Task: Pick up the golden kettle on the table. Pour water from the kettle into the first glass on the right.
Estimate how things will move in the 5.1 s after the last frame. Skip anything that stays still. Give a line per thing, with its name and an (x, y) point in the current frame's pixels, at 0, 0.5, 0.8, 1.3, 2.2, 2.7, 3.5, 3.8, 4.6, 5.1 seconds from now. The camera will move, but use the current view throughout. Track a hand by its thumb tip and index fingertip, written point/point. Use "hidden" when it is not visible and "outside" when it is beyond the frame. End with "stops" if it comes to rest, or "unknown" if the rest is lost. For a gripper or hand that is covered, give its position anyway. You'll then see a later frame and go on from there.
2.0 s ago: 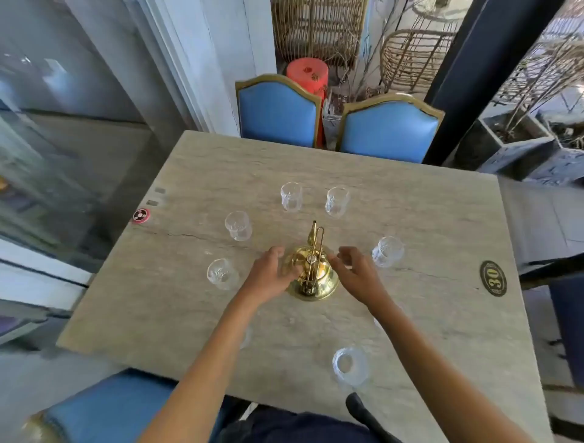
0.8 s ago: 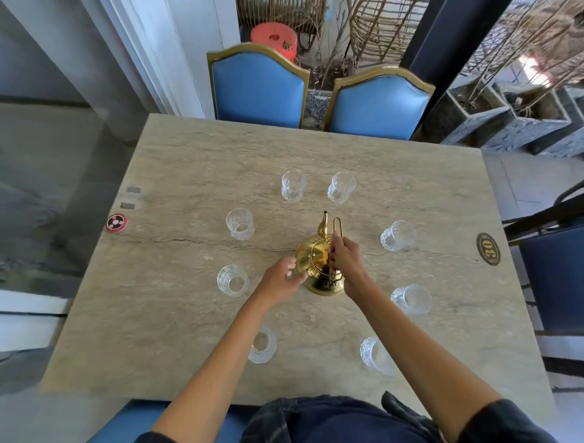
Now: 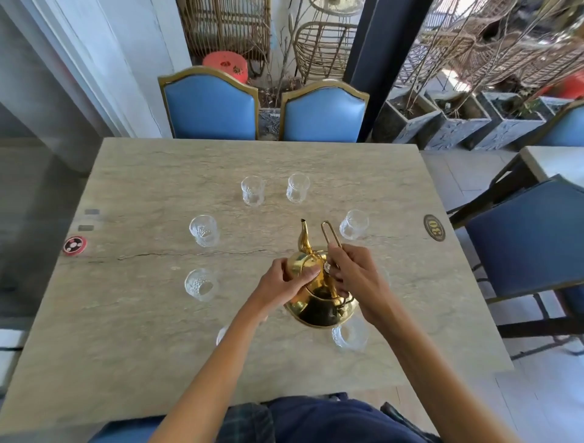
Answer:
golden kettle: (319, 290) (399, 367) (419, 403) (424, 423) (420, 422) (417, 419) (420, 422) (420, 423) (422, 427) (421, 429)
left hand: (322, 268)/(295, 263) (399, 345)/(358, 322) (413, 377)/(378, 356) (412, 389)/(386, 376) (415, 389)/(380, 378) (411, 386)/(378, 378) (412, 389)/(380, 381) (409, 389)/(380, 382) (414, 394)/(382, 384) (413, 393)/(384, 388)
right hand: (330, 245)/(332, 268) (416, 322)/(413, 350) (432, 356)/(432, 388) (424, 366)/(426, 398) (413, 361)/(415, 390) (409, 360)/(412, 389) (413, 362)/(414, 389) (413, 365)/(416, 392) stops

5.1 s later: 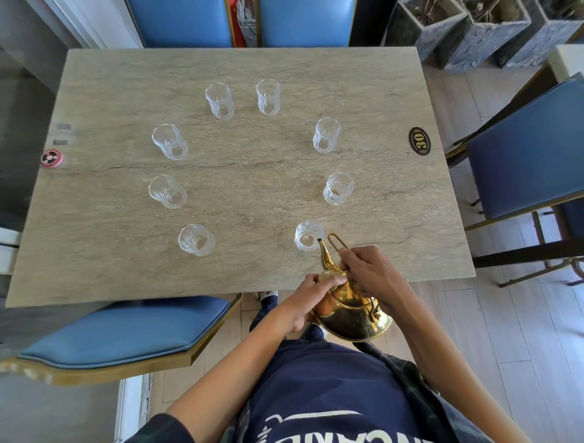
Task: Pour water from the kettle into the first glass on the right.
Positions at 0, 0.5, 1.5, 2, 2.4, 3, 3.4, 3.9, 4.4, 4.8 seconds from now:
golden kettle: (350, 305) (352, 309) (348, 275) (359, 242) (371, 233) (377, 235) stops
left hand: (347, 276)/(332, 281) (348, 280)/(333, 283) (355, 260)/(333, 251) (369, 223)/(346, 225) (373, 216)/(352, 224) (382, 212)/(358, 228) (380, 214)/(358, 230) stops
right hand: (342, 250)/(341, 274) (342, 253)/(344, 278) (358, 229)/(355, 257) (369, 187)/(364, 208) (373, 177)/(377, 203) (377, 178)/(377, 198) stops

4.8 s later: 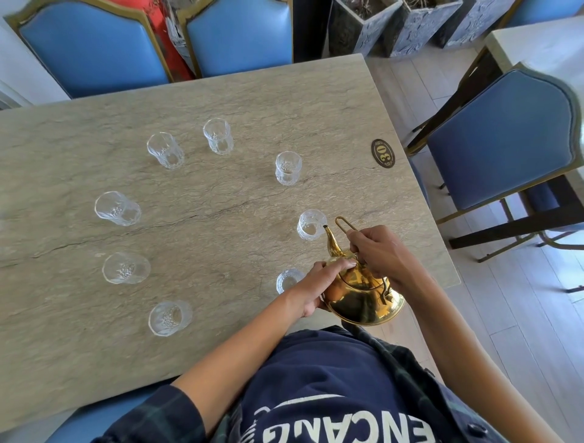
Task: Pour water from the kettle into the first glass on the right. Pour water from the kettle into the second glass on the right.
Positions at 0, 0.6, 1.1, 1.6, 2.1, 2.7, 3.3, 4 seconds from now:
golden kettle: (360, 288) (360, 289) (361, 290) (361, 289) (360, 289) (357, 289) (316, 271) (288, 215)
left hand: (357, 261)/(341, 271) (356, 262)/(341, 271) (355, 263)/(341, 273) (358, 261)/(343, 272) (355, 260)/(342, 271) (355, 264)/(337, 265) (323, 247)/(310, 239) (295, 191)/(282, 195)
right hand: (349, 232)/(351, 254) (350, 232)/(351, 255) (351, 233)/(353, 256) (351, 232)/(352, 254) (350, 232)/(353, 254) (349, 234)/(352, 258) (321, 221)/(315, 239) (297, 160)/(291, 169)

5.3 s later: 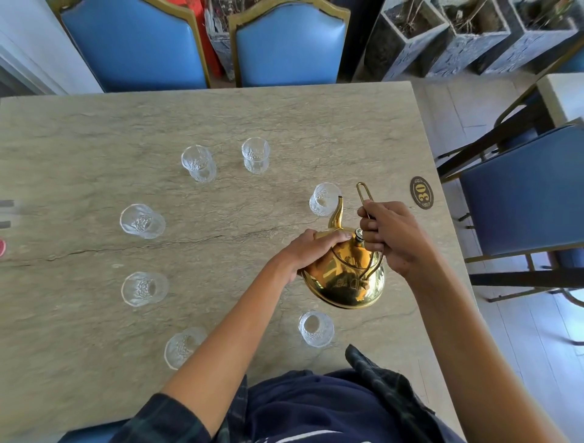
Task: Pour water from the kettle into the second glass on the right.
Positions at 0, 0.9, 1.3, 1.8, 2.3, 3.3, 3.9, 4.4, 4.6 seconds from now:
golden kettle: (344, 267) (357, 267) (364, 268) (365, 267) (364, 267) (364, 269) (365, 268) (363, 266) (360, 264)
left hand: (350, 233)/(339, 251) (357, 232)/(349, 253) (362, 232)/(353, 255) (364, 231)/(355, 253) (359, 230)/(354, 253) (363, 232)/(357, 255) (361, 232)/(355, 253) (364, 229)/(351, 251) (367, 229)/(345, 240)

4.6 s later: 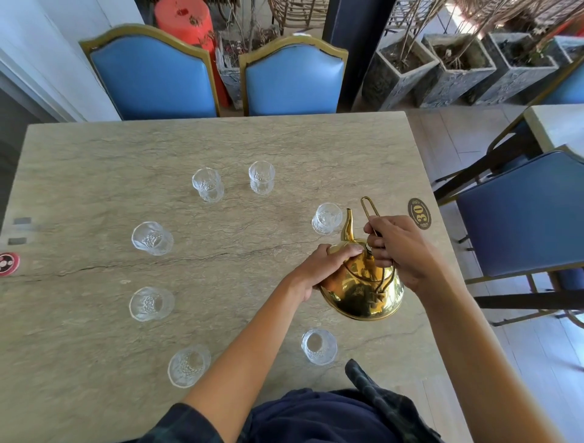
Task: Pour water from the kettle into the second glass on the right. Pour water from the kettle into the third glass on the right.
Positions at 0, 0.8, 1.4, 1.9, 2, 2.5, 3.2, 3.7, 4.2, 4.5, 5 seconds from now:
golden kettle: (361, 279) (302, 236) (275, 214) (279, 216) (280, 216) (287, 213) stops
left hand: (367, 246)/(346, 257) (303, 206)/(283, 207) (275, 186)/(268, 201) (274, 187)/(275, 213) (276, 186)/(277, 210) (280, 184)/(280, 208) (279, 180)/(283, 205) stops
right hand: (369, 220)/(365, 233) (306, 180)/(304, 194) (269, 156)/(266, 165) (267, 155)/(266, 166) (268, 153)/(267, 165) (271, 149)/(271, 160) (270, 144)/(270, 155) stops

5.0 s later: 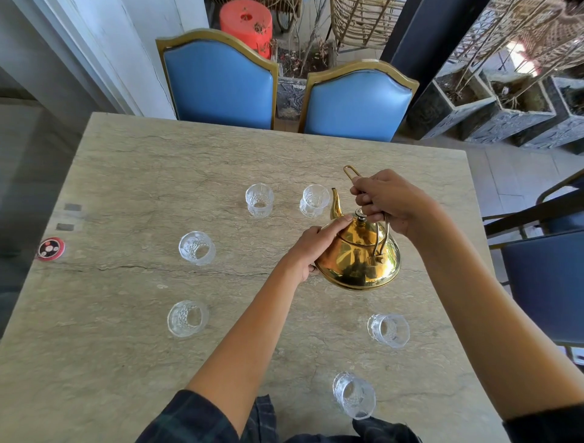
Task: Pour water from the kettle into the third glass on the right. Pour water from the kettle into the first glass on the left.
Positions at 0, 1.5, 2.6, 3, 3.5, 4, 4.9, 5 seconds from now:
golden kettle: (358, 252) (359, 253) (338, 246) (310, 252) (294, 250) (299, 245) stops
left hand: (349, 215)/(344, 240) (350, 216)/(344, 240) (338, 220)/(329, 226) (306, 221)/(299, 232) (285, 215)/(286, 237) (288, 212)/(292, 234) stops
right hand: (353, 181)/(352, 195) (355, 181)/(353, 196) (346, 196)/(342, 207) (301, 192)/(302, 210) (273, 185)/(274, 199) (274, 180)/(275, 192) stops

